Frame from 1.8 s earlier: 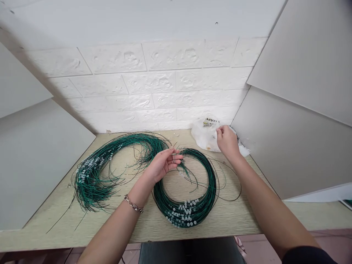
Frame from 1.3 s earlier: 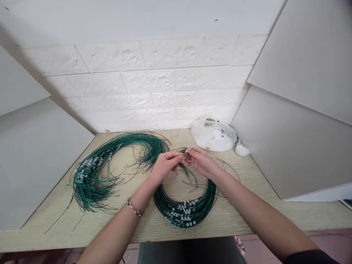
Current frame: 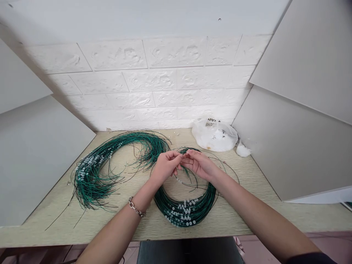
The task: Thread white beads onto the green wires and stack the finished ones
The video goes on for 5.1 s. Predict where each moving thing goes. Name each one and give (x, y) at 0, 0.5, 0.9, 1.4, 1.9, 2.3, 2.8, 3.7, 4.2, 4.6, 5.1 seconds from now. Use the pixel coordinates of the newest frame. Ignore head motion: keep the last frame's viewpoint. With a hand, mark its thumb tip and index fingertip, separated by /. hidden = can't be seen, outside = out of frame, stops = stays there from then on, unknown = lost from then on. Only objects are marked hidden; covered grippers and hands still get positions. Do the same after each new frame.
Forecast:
green wire with white beads: (179, 181) (179, 181) (179, 181) (179, 181) (179, 181) (179, 180) (180, 182) (182, 182) (189, 178) (191, 169) (190, 168)
left hand: (184, 156)/(184, 160) (183, 157)/(183, 161) (182, 158)/(183, 162) (182, 158)/(183, 161) (184, 157)/(184, 161) (185, 157)/(184, 161) (186, 158)/(184, 162) (184, 154)/(184, 159) (179, 151)/(177, 154) (176, 151)/(175, 153) (179, 152)/(179, 153)
right hand: (188, 152)/(187, 154) (188, 151)/(188, 154) (187, 152)/(188, 154) (187, 152)/(187, 154) (187, 152)/(187, 154) (188, 151)/(188, 154) (188, 154)/(188, 157) (188, 151)/(188, 154) (181, 156)/(184, 157) (186, 152)/(189, 159) (183, 157)/(182, 159)

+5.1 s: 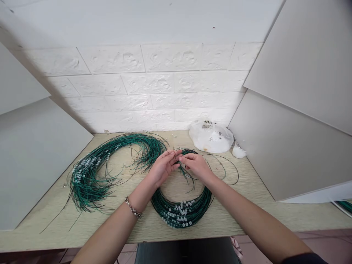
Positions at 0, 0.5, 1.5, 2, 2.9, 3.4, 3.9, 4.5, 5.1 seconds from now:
green wire with white beads: (187, 169) (188, 172) (191, 173) (191, 173) (191, 173) (191, 173) (190, 173) (184, 162) (184, 161)
left hand: (176, 154)/(176, 155) (177, 154)/(178, 154) (181, 159)/(182, 157) stops
right hand: (180, 158)/(179, 161) (185, 153)/(184, 160) (184, 162)/(191, 169) (184, 162)/(191, 169) (184, 161)/(192, 168) (184, 162)/(191, 169) (184, 162)/(190, 168) (184, 161)/(190, 169) (186, 158)/(188, 164)

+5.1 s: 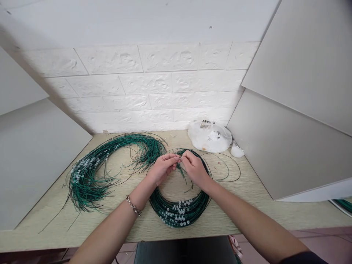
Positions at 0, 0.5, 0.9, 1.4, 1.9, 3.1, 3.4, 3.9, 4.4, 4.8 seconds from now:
green wire with white beads: (181, 161) (180, 160) (180, 159) (179, 159) (179, 159) (178, 160) (178, 159) (175, 160) (171, 163) (170, 161)
left hand: (180, 158)/(180, 158) (178, 158)/(179, 157) (178, 157)/(178, 157) (178, 158)/(178, 157) (178, 157)/(178, 157) (176, 156)/(177, 158) (177, 156)/(180, 158) (175, 155)/(177, 157) (155, 143)/(156, 144) (150, 141)/(151, 142)
right hand: (183, 158)/(185, 164) (183, 158)/(182, 164) (182, 157)/(180, 160) (181, 158)/(180, 163) (181, 158)/(178, 160) (179, 156)/(179, 161) (174, 162)/(178, 170) (176, 162)/(175, 169) (178, 157)/(173, 165) (174, 165)/(177, 168)

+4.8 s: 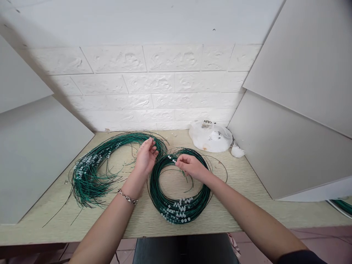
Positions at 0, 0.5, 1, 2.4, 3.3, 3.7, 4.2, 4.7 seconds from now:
green wire with white beads: (172, 159) (171, 157) (175, 154) (175, 156) (156, 148) (149, 145) (162, 138) (170, 143)
left hand: (153, 139)/(153, 141) (154, 140)/(154, 140) (173, 150)/(175, 148) (173, 150)/(173, 152) (130, 132)/(130, 133) (100, 132)/(99, 132) (102, 135)/(100, 135) (107, 137)/(105, 137)
right hand: (175, 163)/(179, 166) (177, 162)/(174, 161) (178, 159)/(179, 161) (177, 160)/(179, 163) (181, 161)/(178, 163) (188, 153)/(187, 155) (214, 140)/(211, 140) (225, 142)/(225, 145)

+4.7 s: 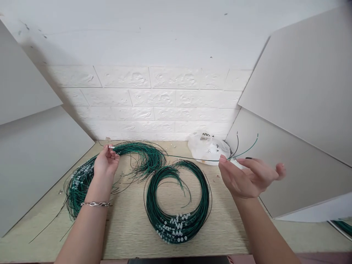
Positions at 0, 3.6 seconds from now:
green wire with white beads: (169, 155) (183, 223)
left hand: (109, 147)/(108, 146) outside
right hand: (223, 158)/(222, 160) (185, 231)/(183, 245)

